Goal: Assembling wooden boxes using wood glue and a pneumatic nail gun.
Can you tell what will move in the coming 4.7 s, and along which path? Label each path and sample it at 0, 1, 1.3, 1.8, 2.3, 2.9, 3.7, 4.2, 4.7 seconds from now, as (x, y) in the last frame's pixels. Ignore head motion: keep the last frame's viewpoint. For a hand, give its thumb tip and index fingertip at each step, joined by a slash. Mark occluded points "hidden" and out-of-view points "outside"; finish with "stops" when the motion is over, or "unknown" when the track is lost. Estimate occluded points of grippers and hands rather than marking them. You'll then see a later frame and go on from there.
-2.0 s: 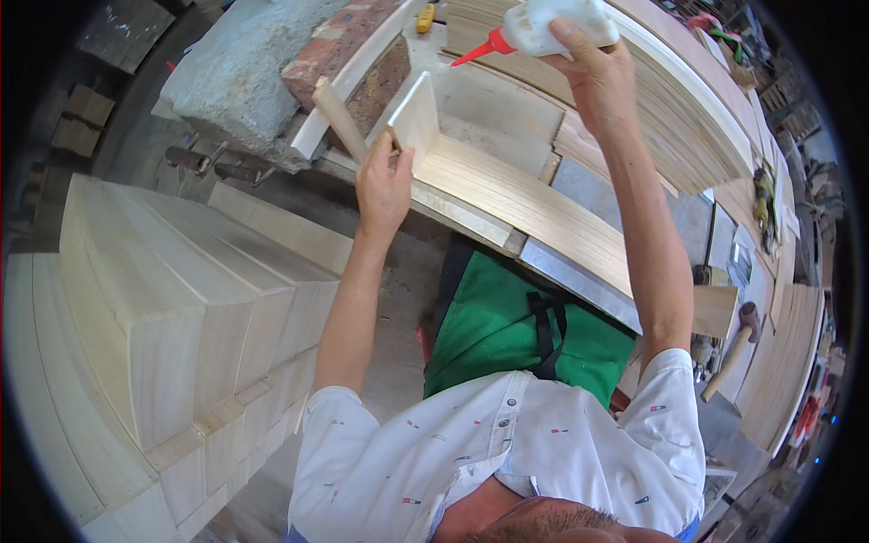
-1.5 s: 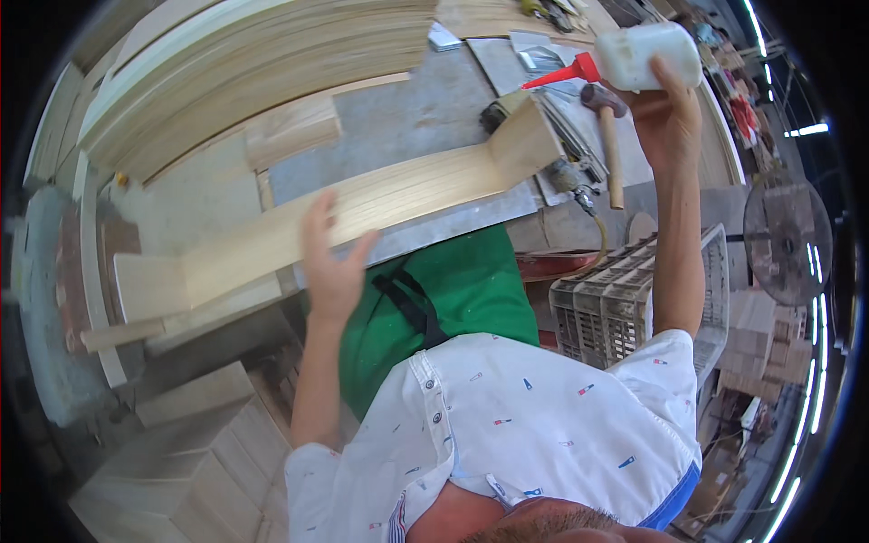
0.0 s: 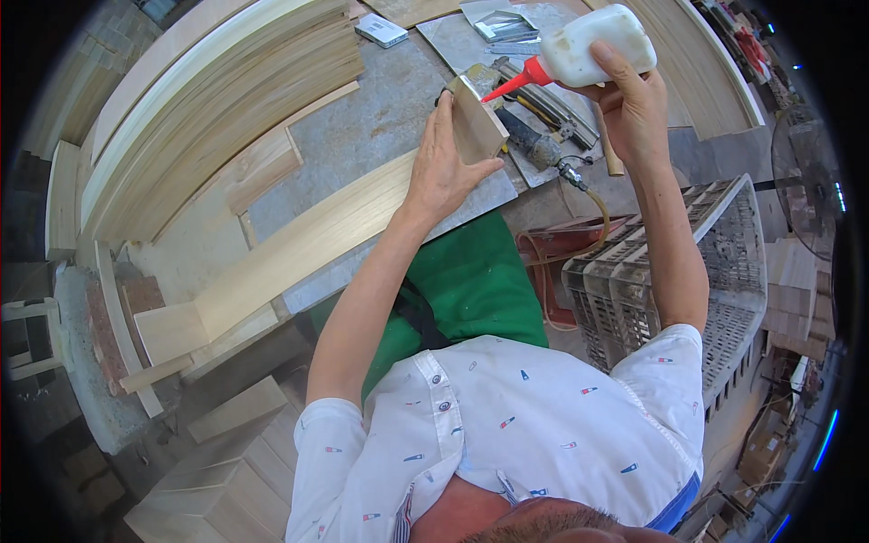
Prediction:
white glue bottle with red nozzle: (588, 50) (654, 53) outside (364, 61) stops
wooden box frame with two short ends: hidden (333, 227) (340, 227) (323, 233) (307, 243) (281, 229) (262, 236) stops
right hand: (603, 50)/(596, 38) (684, 55)/(662, 29) outside (404, 38)/(385, 33) (513, 161)/(505, 144) (433, 148)/(437, 139) (411, 140)/(414, 128) (351, 10)/outside (210, 69)/(190, 45)

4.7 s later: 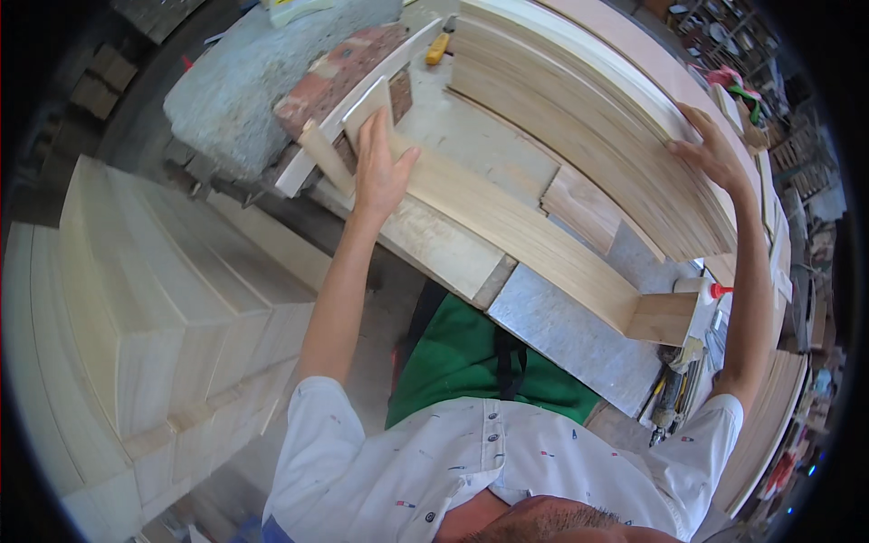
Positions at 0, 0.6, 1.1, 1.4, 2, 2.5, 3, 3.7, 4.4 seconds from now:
long pale wooden plank: (618, 75) (560, 123) (512, 148) (508, 149) (503, 149) (507, 147) (508, 158) (544, 187) (529, 157)
yellow-green pneumatic nail gun: (675, 377) (675, 377) (675, 377) (675, 377) (675, 377) (675, 377) (675, 377) (680, 367) (755, 215)
right hand: (669, 145)/(675, 103) (660, 248)/(669, 182) (609, 260)/(609, 200) (609, 263)/(608, 202) (607, 261)/(606, 201) (606, 262)/(603, 203) (596, 266)/(602, 204) (668, 375)/(694, 361) (752, 246)/(748, 246)

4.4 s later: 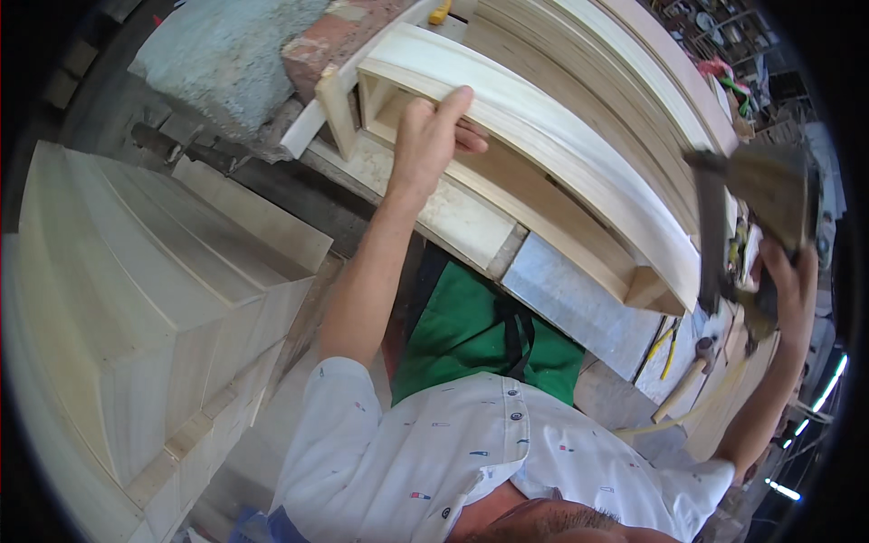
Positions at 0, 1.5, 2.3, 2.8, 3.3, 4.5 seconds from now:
wooden box frame with two short ends: (536, 214) (516, 195) (522, 200) (522, 196) (536, 206) (625, 266)
long pale wooden plank: (550, 129) (532, 135) (540, 129) (538, 130) (558, 148) (645, 199)
yellow-green pneumatic nail gun: (763, 210) outside outside outside (701, 109) (681, 314)
left hand: (458, 91)/(470, 117) (466, 95)/(480, 124) (462, 94)/(477, 131) (461, 90)/(479, 128) (453, 91)/(462, 108) (656, 292)/(686, 264)
right hand: (759, 237)/(752, 234) outside/(493, 1) outside outside (741, 136)/(716, 107) (665, 317)/(673, 317)

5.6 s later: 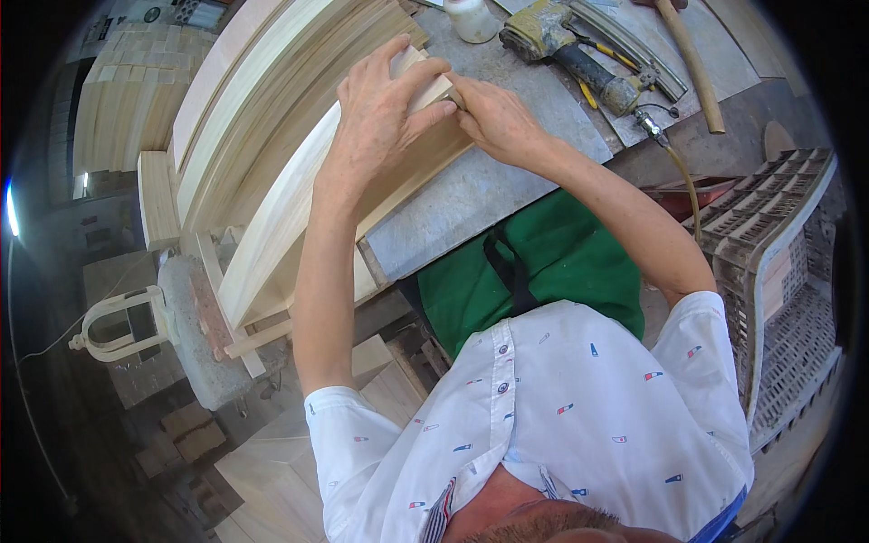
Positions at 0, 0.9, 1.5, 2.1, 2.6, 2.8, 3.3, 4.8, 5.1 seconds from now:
wooden box frame with two short ends: (383, 191) (386, 192) (325, 245) (347, 244) (339, 248) (341, 245) (322, 239) (383, 195) (384, 193)
long pale wooden plank: (292, 197) (293, 199) (300, 202) (311, 196) (309, 194) (311, 190) (304, 192) (365, 154) (366, 154)
yellow-green pneumatic nail gun: (566, 53) (566, 53) (556, 34) (466, 5) (445, 29) (452, 28) (509, 12) (572, 47) (570, 46)
left hand: (449, 109)/(445, 69) (455, 101)/(444, 69) (461, 97)/(454, 63) (464, 97)/(454, 64) (461, 101)/(449, 60) (464, 99)/(453, 57) (465, 121)/(460, 77) (408, 86)/(407, 80) (411, 85)/(409, 80)
right hand: (460, 111)/(445, 72) (498, 89)/(476, 58) (577, 49)/(583, 29) outside (515, 14)/outside (517, 18)/outside (662, 44)/outside (570, 96)/(575, 80) (571, 88)/(577, 71)

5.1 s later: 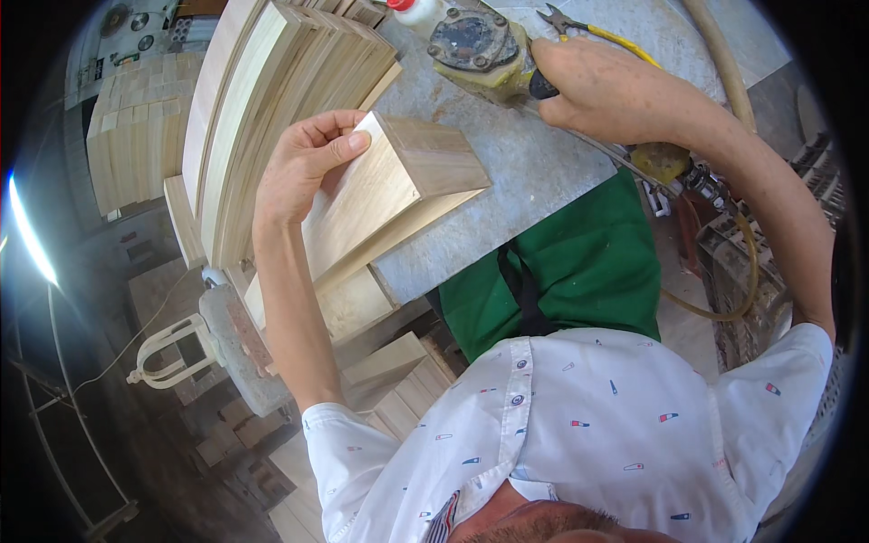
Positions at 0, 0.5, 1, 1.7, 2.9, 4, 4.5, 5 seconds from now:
wooden box frame with two short ends: (364, 254) (360, 256) (378, 243) (381, 239) (380, 241) (347, 273) (445, 265) (440, 251)
long pale wooden plank: (339, 217) (349, 213) (318, 236) (325, 232) (323, 223) (319, 195) (351, 192) (368, 174)
yellow-green pneumatic nail gun: (520, 75) (532, 62) (359, 12) (321, 61) outside (521, 70) stops
left hand: (368, 135)/(371, 121) (373, 129)/(380, 121) (392, 114)/(381, 119) (395, 117)/(377, 117) (388, 117)/(370, 109) (312, 249)/(327, 230) (409, 278)/(386, 248) (407, 288)/(399, 279)
right hand: (556, 98)/(563, 72) (547, 86)/(571, 65) (366, 11)/outside (332, 66)/(375, 17) outside (535, 140)/(505, 89) (525, 108)/(531, 89) (521, 93)/(543, 80)

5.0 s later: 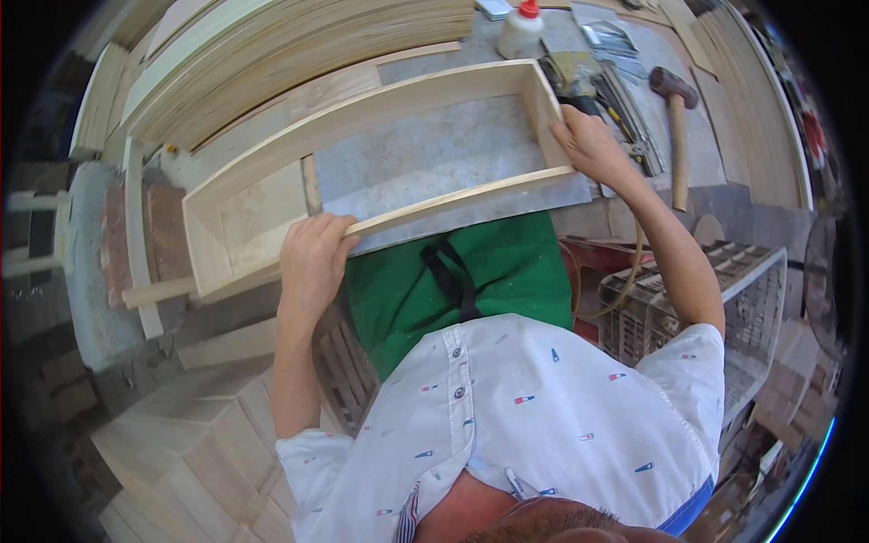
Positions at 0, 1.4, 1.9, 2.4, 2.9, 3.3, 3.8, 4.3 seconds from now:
white glue bottle with red nozzle: (520, 33) (408, 177) (282, 165) (204, 194) (202, 209) (203, 202) (197, 161) (187, 129)
wooden box frame with two short ends: (401, 217) (322, 248) (322, 248) (313, 243) stops
long pale wooden plank: (353, 115) (319, 117) (319, 117) (385, 88) (378, 91) (378, 93) (398, 86) (321, 118)
left hand: (356, 241)/(353, 227) (412, 205)/(376, 148) (281, 231)/(261, 205) (283, 252)/(274, 239) stops
right hand: (550, 121)/(562, 123) (436, 232)/(379, 116) (269, 192)/(263, 155) (188, 228)/(187, 176) (195, 241)/(182, 192) (201, 234)/(182, 187) (189, 184)/(177, 148) (170, 147)/(170, 114)

